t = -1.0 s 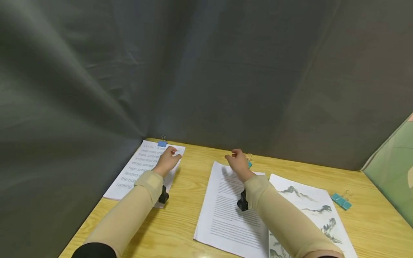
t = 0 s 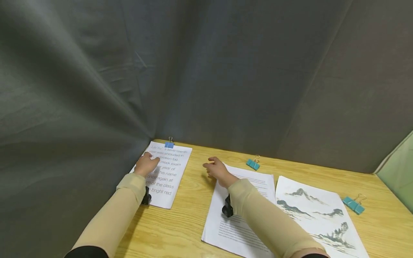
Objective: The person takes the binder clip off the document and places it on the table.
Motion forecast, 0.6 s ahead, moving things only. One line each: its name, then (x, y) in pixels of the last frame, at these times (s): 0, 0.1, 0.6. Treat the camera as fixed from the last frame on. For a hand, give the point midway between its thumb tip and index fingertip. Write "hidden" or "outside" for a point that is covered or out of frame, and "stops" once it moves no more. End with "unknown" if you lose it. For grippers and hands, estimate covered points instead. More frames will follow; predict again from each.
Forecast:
left hand: (158, 157) (156, 158) (150, 158)
right hand: (211, 162) (208, 163) (201, 166)

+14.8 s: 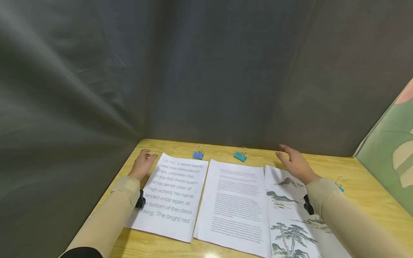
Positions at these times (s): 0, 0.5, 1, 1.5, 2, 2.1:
left hand: (158, 153) (158, 153) (158, 149) (157, 145) stops
right hand: (283, 150) (320, 156) (357, 165) (360, 168) (356, 171) (355, 169)

